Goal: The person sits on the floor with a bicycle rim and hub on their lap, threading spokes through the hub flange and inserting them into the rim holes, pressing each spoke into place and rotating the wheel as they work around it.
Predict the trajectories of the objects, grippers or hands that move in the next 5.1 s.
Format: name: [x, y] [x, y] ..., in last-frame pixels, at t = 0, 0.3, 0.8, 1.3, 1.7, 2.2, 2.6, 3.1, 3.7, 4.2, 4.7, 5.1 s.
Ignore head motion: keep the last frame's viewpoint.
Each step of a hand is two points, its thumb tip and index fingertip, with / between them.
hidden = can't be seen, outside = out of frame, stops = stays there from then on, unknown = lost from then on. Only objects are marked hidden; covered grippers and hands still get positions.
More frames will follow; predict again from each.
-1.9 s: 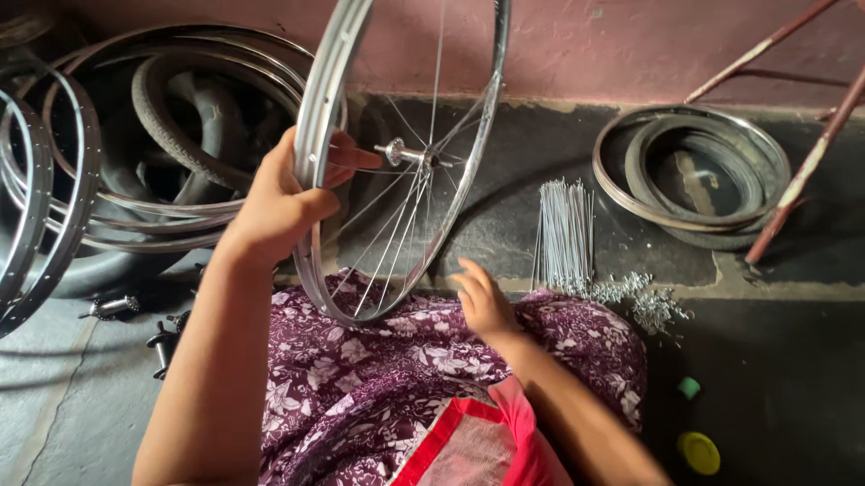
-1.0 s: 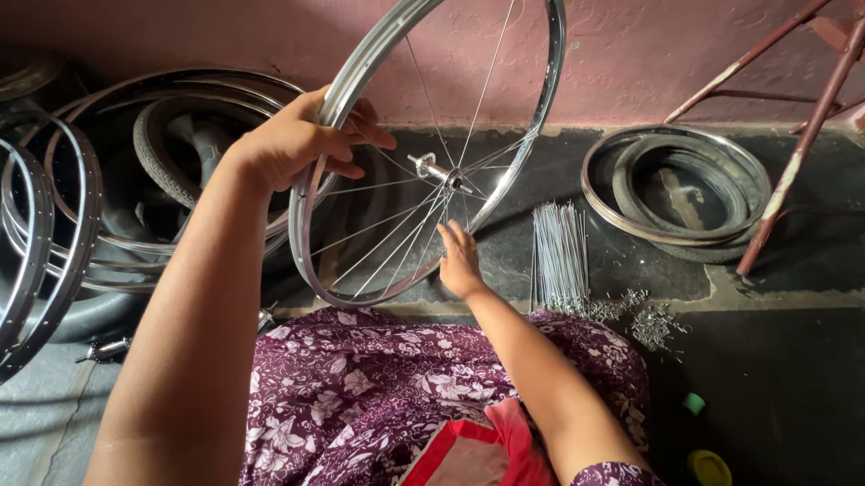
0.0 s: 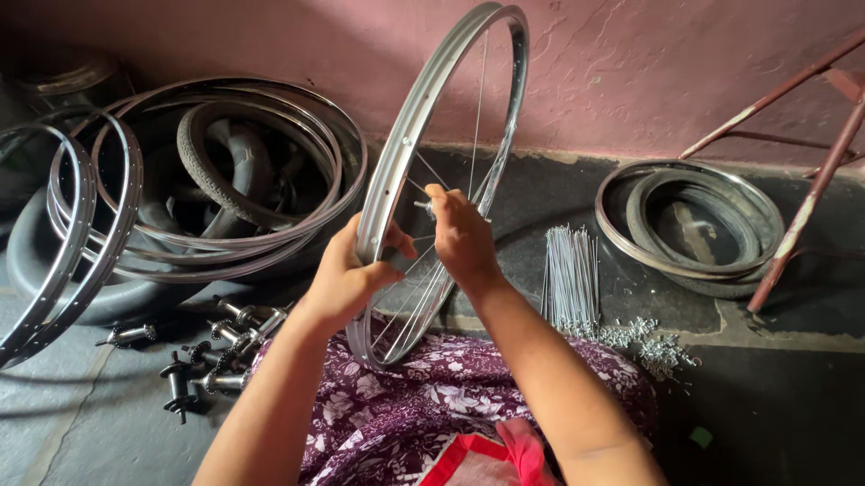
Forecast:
silver bicycle wheel with hub and spokes: [439, 189] [439, 192] [455, 196] [464, 195] [469, 194] [437, 209] [444, 208] [444, 205] [456, 204] [484, 192] [475, 210] [474, 211]
left hand: [397, 273]/[397, 235] [397, 286]/[395, 248] [405, 307]/[410, 270] [407, 341]/[417, 307] [429, 338]/[406, 285] [404, 344]/[417, 306] [415, 357]/[424, 314] [419, 362]/[441, 317] [415, 359]/[443, 321] [486, 295]/[501, 269] [493, 299]/[527, 274] [481, 277]/[512, 264]
right hand: [442, 209]/[431, 188] [440, 214]/[429, 192] [434, 221]/[425, 201] [433, 237]/[431, 223] [459, 228]/[459, 217] [477, 274]/[475, 258] [606, 313]/[616, 296] [618, 325]/[625, 317] [627, 309]/[631, 308] [478, 370]/[482, 366] [476, 402]/[473, 396] [474, 407]/[470, 401]

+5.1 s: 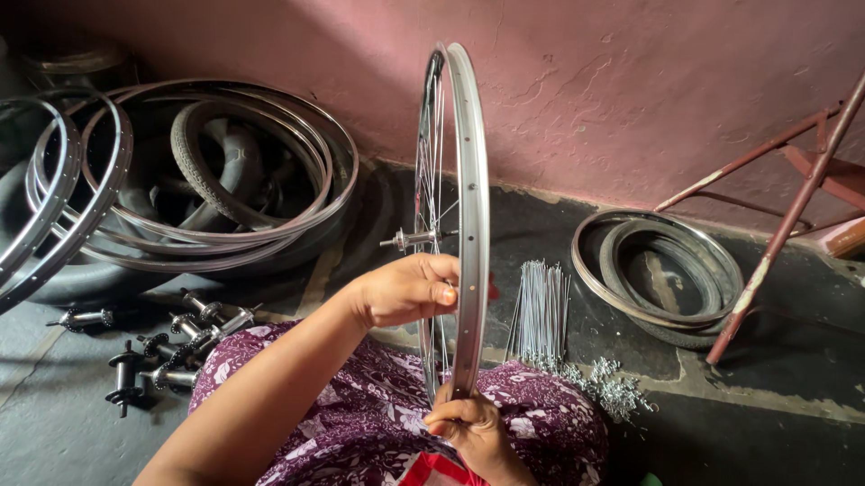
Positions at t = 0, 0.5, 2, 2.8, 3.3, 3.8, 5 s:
small silver spoke nipple: hidden hidden [518, 326] [486, 297] hidden hidden hidden
left hand: [450, 295]/[482, 287] [455, 292]/[462, 291] [474, 298]/[482, 298] [481, 293]/[486, 294] [472, 294]/[476, 300] stops
right hand: [431, 430]/[428, 424] [431, 435]/[430, 429] [523, 333]/[525, 319] [488, 300]/[492, 293] [474, 306]/[477, 295] [480, 312]/[480, 298] [485, 316]/[484, 298]

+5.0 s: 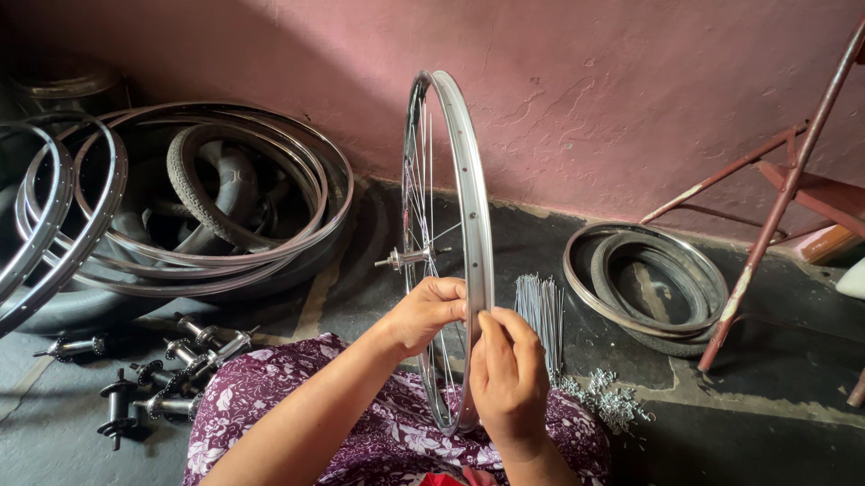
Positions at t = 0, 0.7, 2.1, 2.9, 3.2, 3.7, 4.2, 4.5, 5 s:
left hand: [472, 308]/[474, 312] [470, 310]/[475, 312] [473, 304]/[475, 310] [472, 302]/[477, 306] [479, 301]/[486, 306] [476, 308]/[483, 307] [478, 313]/[497, 316] [479, 317]/[495, 314] [462, 313]/[479, 317]
right hand: [486, 332]/[485, 314] [482, 320]/[486, 309] [483, 314]/[488, 305] [488, 317]/[489, 307] [489, 316]/[492, 307] [485, 331]/[482, 316] [494, 343]/[491, 316] [488, 348]/[491, 320] [446, 439]/[479, 385]

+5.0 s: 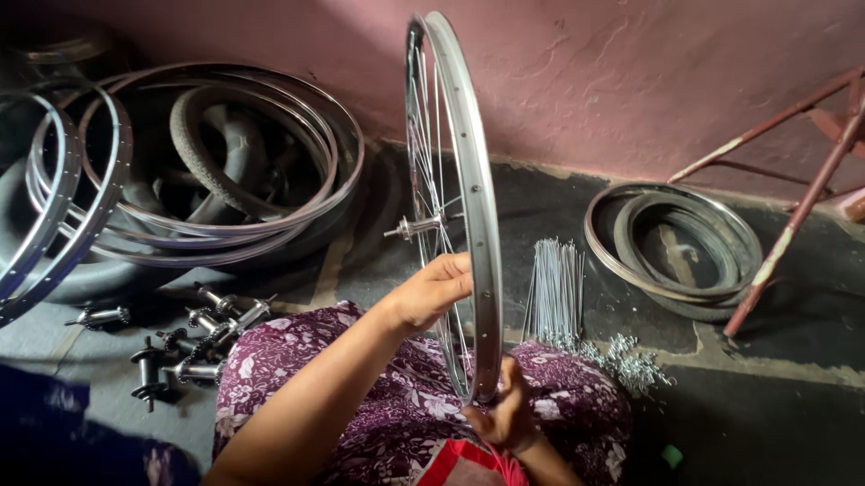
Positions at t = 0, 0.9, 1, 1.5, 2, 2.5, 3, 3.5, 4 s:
silver bicycle wheel with hub and spokes: [454, 216] [459, 212] [459, 211] [463, 213] [448, 205] [428, 186] [455, 194] [460, 199] [419, 192]
left hand: [480, 282]/[497, 286] [487, 290]/[497, 282] [489, 289]/[497, 288] [488, 284]/[502, 278] [435, 249]/[451, 235] [335, 227]/[359, 169] [357, 265]/[389, 212] [380, 271]/[405, 231] [353, 269]/[354, 223]
right hand: [464, 404]/[498, 353] [446, 404]/[458, 355] [445, 403]/[458, 354] [444, 401]/[453, 360] [404, 391]/[412, 350] [437, 301]/[436, 283] [498, 168]/[518, 145] [461, 207]/[460, 191] [392, 213]/[363, 179]

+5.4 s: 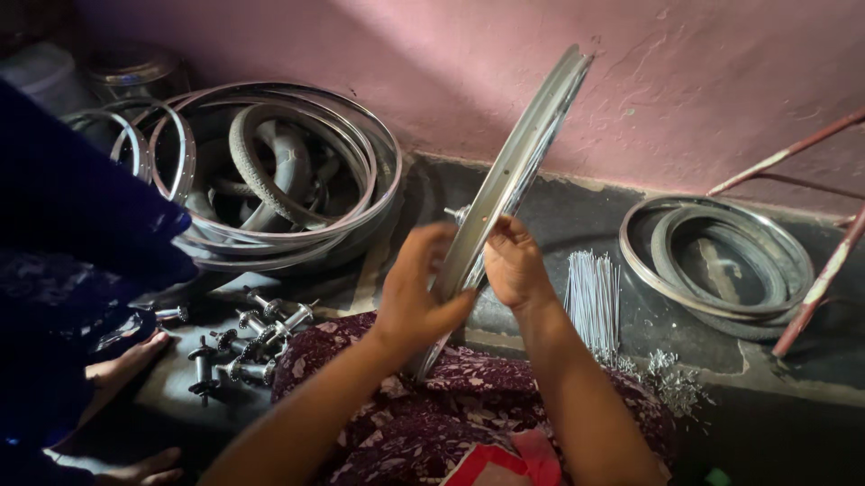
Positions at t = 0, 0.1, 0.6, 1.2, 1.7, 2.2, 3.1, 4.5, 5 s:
silver bicycle wheel with hub and spokes: [500, 216] [495, 215] [487, 203] [473, 204] [475, 180] [479, 184] [485, 182] stops
left hand: [464, 296]/[447, 236] [477, 262]/[469, 205] [446, 342]/[460, 280] [411, 292]/[438, 221] [374, 227]/[411, 156] [382, 215]/[414, 145] [382, 215]/[417, 147] [384, 209]/[417, 141] [407, 223]/[435, 173]
right hand: [491, 231]/[490, 222] [485, 237]/[480, 227] [459, 268]/[460, 250] [594, 311]/[606, 294] [613, 378]/[618, 371] [613, 381]/[618, 377] [617, 380]/[620, 377] [470, 333]/[463, 327] [457, 359]/[458, 359]

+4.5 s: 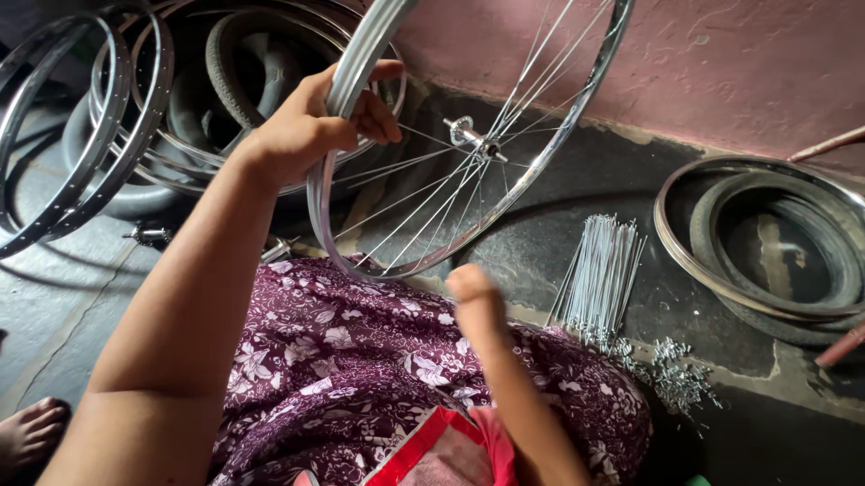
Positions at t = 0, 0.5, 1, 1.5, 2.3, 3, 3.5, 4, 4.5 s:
silver bicycle wheel with hub and spokes: [470, 130] [476, 127] [504, 164] [525, 175] [513, 174] [496, 175] stops
left hand: [348, 147]/[398, 65] [376, 166]/[416, 107] [531, 273]/[531, 253] [509, 257]/[543, 260] [530, 270]/[538, 272] [528, 259]/[537, 263] [532, 253]/[546, 255] [541, 251]/[556, 251] [533, 255]/[554, 260]
right hand: [466, 291]/[460, 283] [448, 316]/[449, 316] [466, 355]/[473, 346] [487, 364]/[493, 354] [483, 368]/[487, 363] [536, 277]/[538, 264] [538, 268]/[539, 259] [542, 269]/[539, 255] [539, 294]/[530, 269]

